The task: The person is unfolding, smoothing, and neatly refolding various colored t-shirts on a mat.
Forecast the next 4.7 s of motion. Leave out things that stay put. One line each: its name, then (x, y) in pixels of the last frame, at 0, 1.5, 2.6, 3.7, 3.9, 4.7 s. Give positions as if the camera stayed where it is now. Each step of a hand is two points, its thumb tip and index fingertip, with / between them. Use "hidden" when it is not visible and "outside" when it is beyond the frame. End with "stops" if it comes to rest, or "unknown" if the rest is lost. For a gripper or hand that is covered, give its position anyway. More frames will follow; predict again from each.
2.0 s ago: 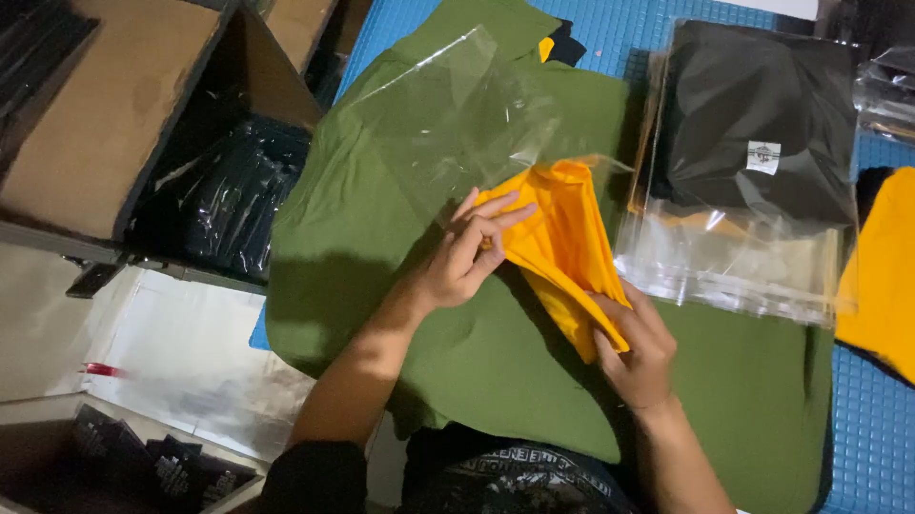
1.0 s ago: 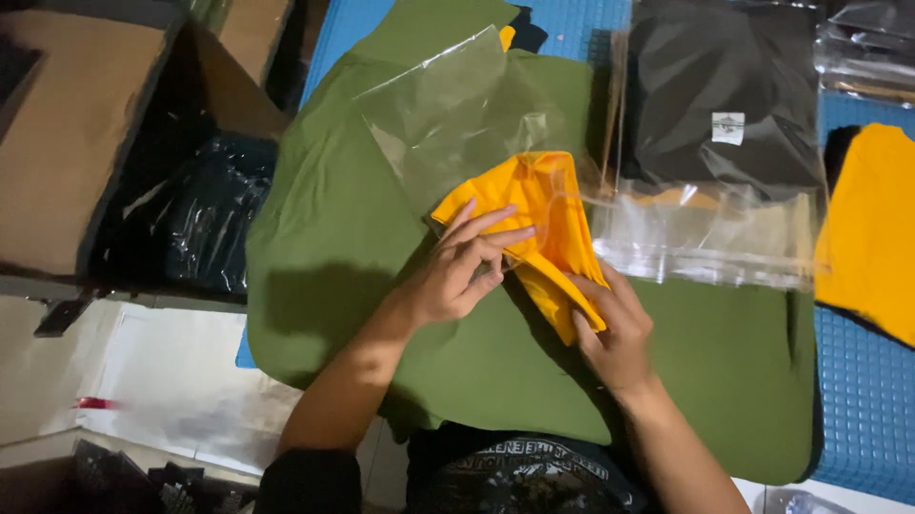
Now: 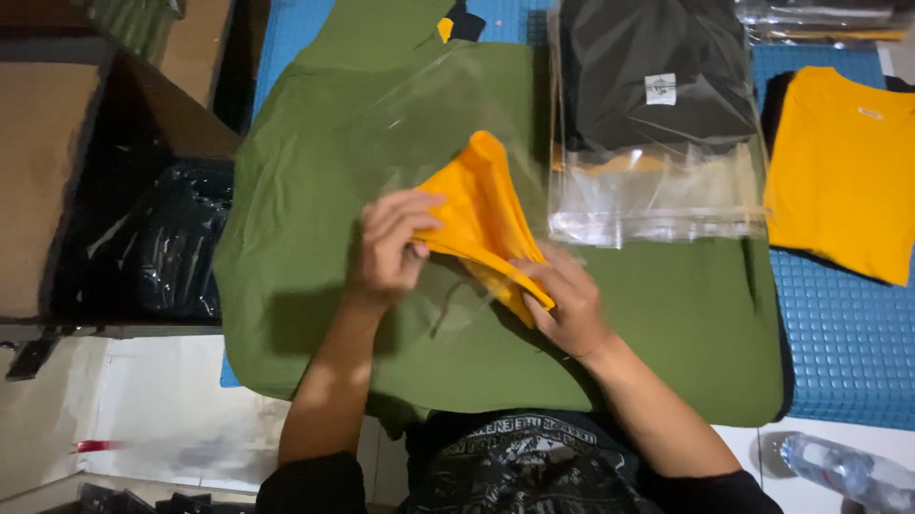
folded yellow t-shirt: (479, 221) (404, 172) stops
clear plastic bag: (450, 193) (413, 197) (423, 201) stops
left hand: (427, 259)/(443, 231) (368, 198)/(337, 174) (311, 196)/(296, 179) (324, 193)/(292, 176) (329, 194)/(296, 171) (358, 196)/(344, 166)
right hand: (520, 275)/(509, 268) (463, 212)/(451, 195) (422, 271)/(408, 250) (396, 253)/(383, 210) (391, 244)/(379, 203) (411, 235)/(420, 180)

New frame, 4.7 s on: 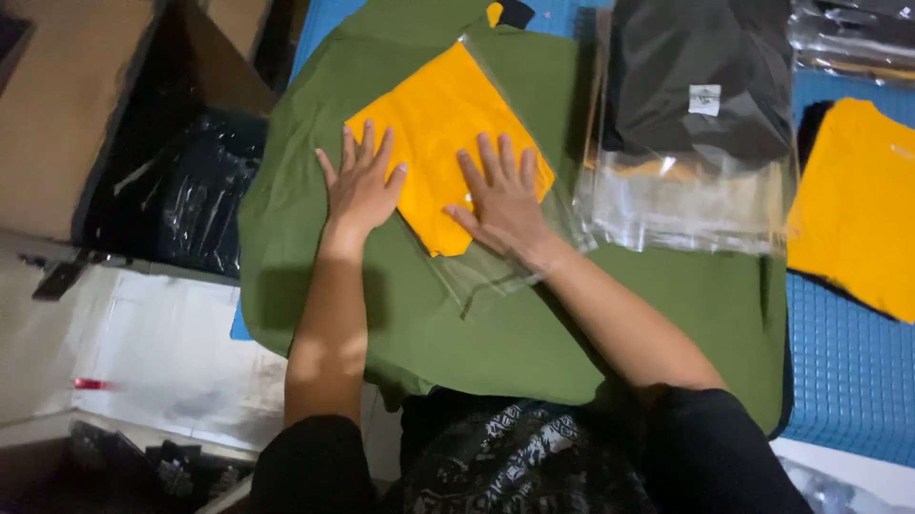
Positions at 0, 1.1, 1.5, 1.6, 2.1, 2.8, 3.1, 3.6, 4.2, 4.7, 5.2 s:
folded yellow t-shirt: (446, 146) (432, 147) (429, 140) (424, 145) (486, 82) (685, 59) (688, 64) (680, 56) (667, 66) (671, 70) (677, 66)
clear plastic bag: (462, 171) (445, 175) (435, 174) (432, 176) (493, 120) (681, 100) (684, 103) (677, 98) (662, 101) (665, 106) (675, 105)
stack of bagged t-shirts: (691, 114) (691, 114) (691, 114) (691, 114) (691, 114) (691, 114) (691, 114) (691, 114) (691, 114) (691, 114) (679, 138)
left hand: (400, 162)/(388, 131) (380, 179)/(355, 153) (366, 165)/(341, 146) (362, 167)/(345, 146) (415, 121)/(386, 80) (600, 67)/(593, 43) (602, 69)/(580, 16) (608, 75)/(608, 27) (602, 78)/(606, 30) (603, 80)/(608, 28) (600, 60)/(565, 54)
right hand: (447, 207)/(462, 154) (508, 271)/(522, 211) (497, 184)/(508, 168) (488, 194)/(499, 175) (571, 138)/(582, 106) (766, 117)/(784, 75) (797, 101)/(822, 58) (751, 108)/(750, 74) (631, 28)/outside (631, 32)/outside (771, 79)/(760, 100)

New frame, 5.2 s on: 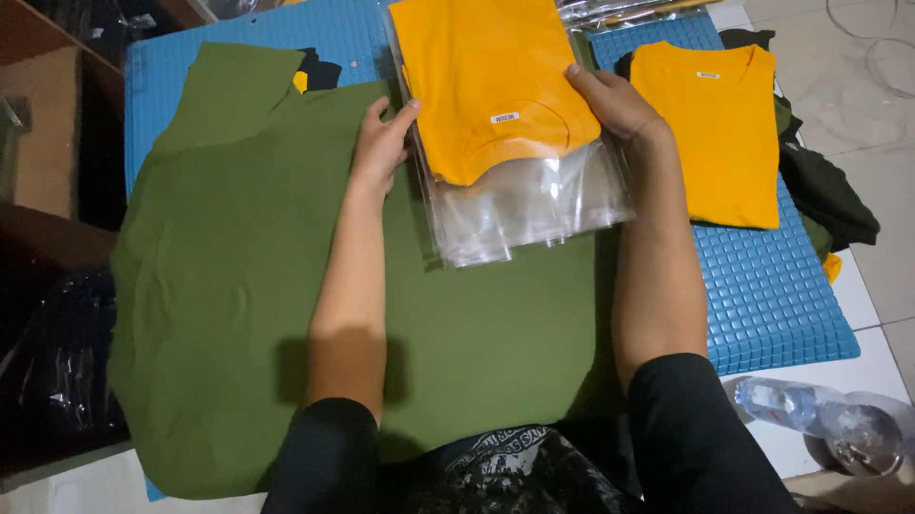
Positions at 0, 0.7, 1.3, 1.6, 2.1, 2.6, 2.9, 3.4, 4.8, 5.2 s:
folded yellow t-shirt: (490, 83) (442, 104) (441, 100) (445, 99) (473, 126) (468, 124) (465, 118) (448, 77) outside outside
clear plastic bag: (505, 119) (468, 136) (477, 124) (480, 123) (511, 139) (497, 135) (501, 128) (476, 79) outside outside
stack of bagged t-shirts: (512, 157) (461, 168) (456, 167) (457, 165) (486, 182) (477, 183) (480, 180) (464, 147) (426, 46) (422, 51)
left hand: (413, 104)/(387, 101) (321, 105)/(308, 110) (301, 115)/(333, 122) (305, 90)/(323, 98) (343, 137)/(346, 142) (377, 120)/(370, 126) (377, 115)/(368, 110) (361, 108)/(356, 85) (349, 6)/outside (337, 15)/(332, 19)
right hand: (574, 72)/(582, 86) (555, 67)/(544, 90) (601, 37)/(568, 65) (633, 64)/(615, 79) (632, 137)/(674, 127) (583, 162)/(595, 145) (600, 149)/(631, 132) (575, 105)/(575, 69) outside outside

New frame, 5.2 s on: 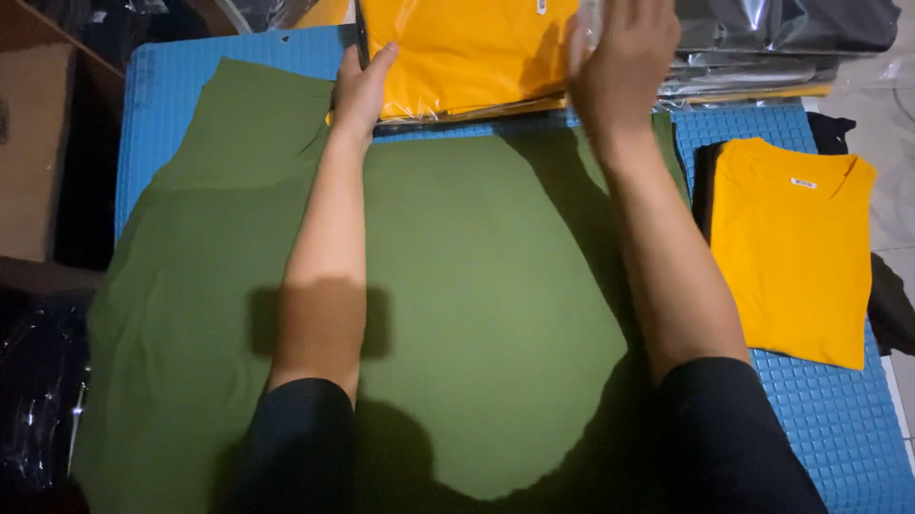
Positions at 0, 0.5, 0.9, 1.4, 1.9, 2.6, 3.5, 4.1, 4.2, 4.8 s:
folded yellow t-shirt: (472, 50) (462, 42) (466, 45) (475, 42) (487, 145) (487, 145) (487, 145) hidden hidden hidden
clear plastic bag: (500, 51) (498, 43) (503, 41) (511, 41) (521, 188) (521, 188) (521, 188) hidden hidden hidden
stack of bagged t-shirts: (486, 109) (474, 120) (465, 135) (465, 135) (501, 183) stops
olive green t-shirt: (400, 328) (400, 328) (400, 328) (400, 328) (400, 328) (400, 328) (400, 328) (400, 328) (400, 328) (416, 344)
left hand: (390, 51)/(382, 49) (379, 67)/(366, 39) (375, 85)/(361, 69) (355, 80)/(345, 67) (450, 270)/(450, 223) (365, 301)/(328, 250) (348, 451)/(309, 395) outside outside outside
right hand: (576, 16)/outside (524, 68)/(558, 13) (472, 135)/(513, 51) (466, 138)/(510, 54) (518, 253)/(533, 199) (548, 285)/(569, 228) (595, 455)/(618, 391) outside outside outside

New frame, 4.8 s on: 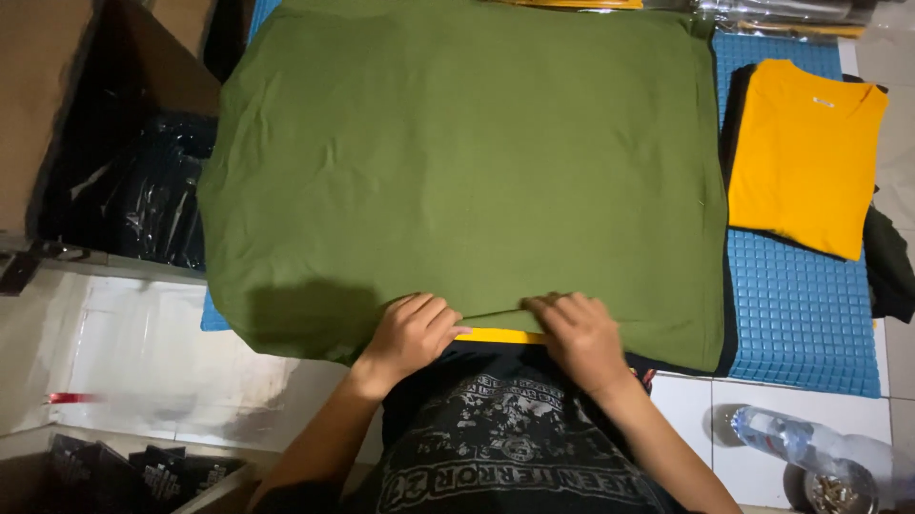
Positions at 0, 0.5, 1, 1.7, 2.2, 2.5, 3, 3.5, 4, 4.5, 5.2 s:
olive green t-shirt: (469, 171) (472, 172) (475, 167) (477, 124) (480, 117) (480, 108) stops
left hand: (469, 327)/(453, 320) (337, 301)/(351, 281) (188, 299)/(191, 277) (214, 76)/(200, 51) (204, 163)/(197, 169) (187, 180)/(191, 202) (193, 186)/(188, 198) (191, 176)/(191, 195) (190, 182)/(192, 205) (270, 157)/(230, 143) (507, 230)/(520, 196)
right hand: (541, 314)/(526, 303) (712, 319)/(707, 303) (760, 294)/(754, 277) (718, 98)/(724, 100) (705, 183)/(746, 146) (710, 197)/(753, 167) (715, 206)/(754, 171) (719, 214)/(756, 174) (723, 213)/(757, 178) (727, 187)/(776, 152) (693, 95)/(701, 75)

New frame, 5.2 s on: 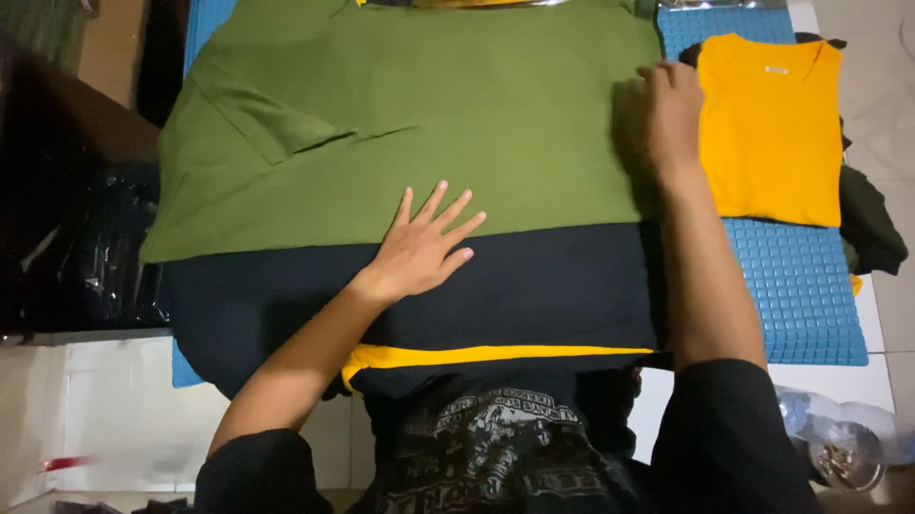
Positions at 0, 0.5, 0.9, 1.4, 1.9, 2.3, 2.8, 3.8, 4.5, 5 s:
olive green t-shirt: (417, 126) (417, 126) (417, 126) (417, 126) (441, 151) (455, 151) (434, 145) (433, 143) stops
left hand: (469, 252)/(479, 215) (457, 184)/(452, 139) (395, 207)/(393, 168) (231, 228)/(194, 197) (222, 145)/(216, 136) (258, 87)/(217, 69) (185, 118)/(176, 101) (205, 141)/(191, 141) (363, 163)/(354, 121) (304, 244)/(279, 200)
right hand: (640, 91)/(644, 70) (532, 163)/(557, 112) (598, 162)/(629, 120) (440, 172)/(432, 112) (313, 116)/(325, 119) (326, 102)/(354, 102) (331, 115)/(330, 99) (351, 131)/(336, 124) (553, 149)/(582, 105) (578, 242)/(583, 172)

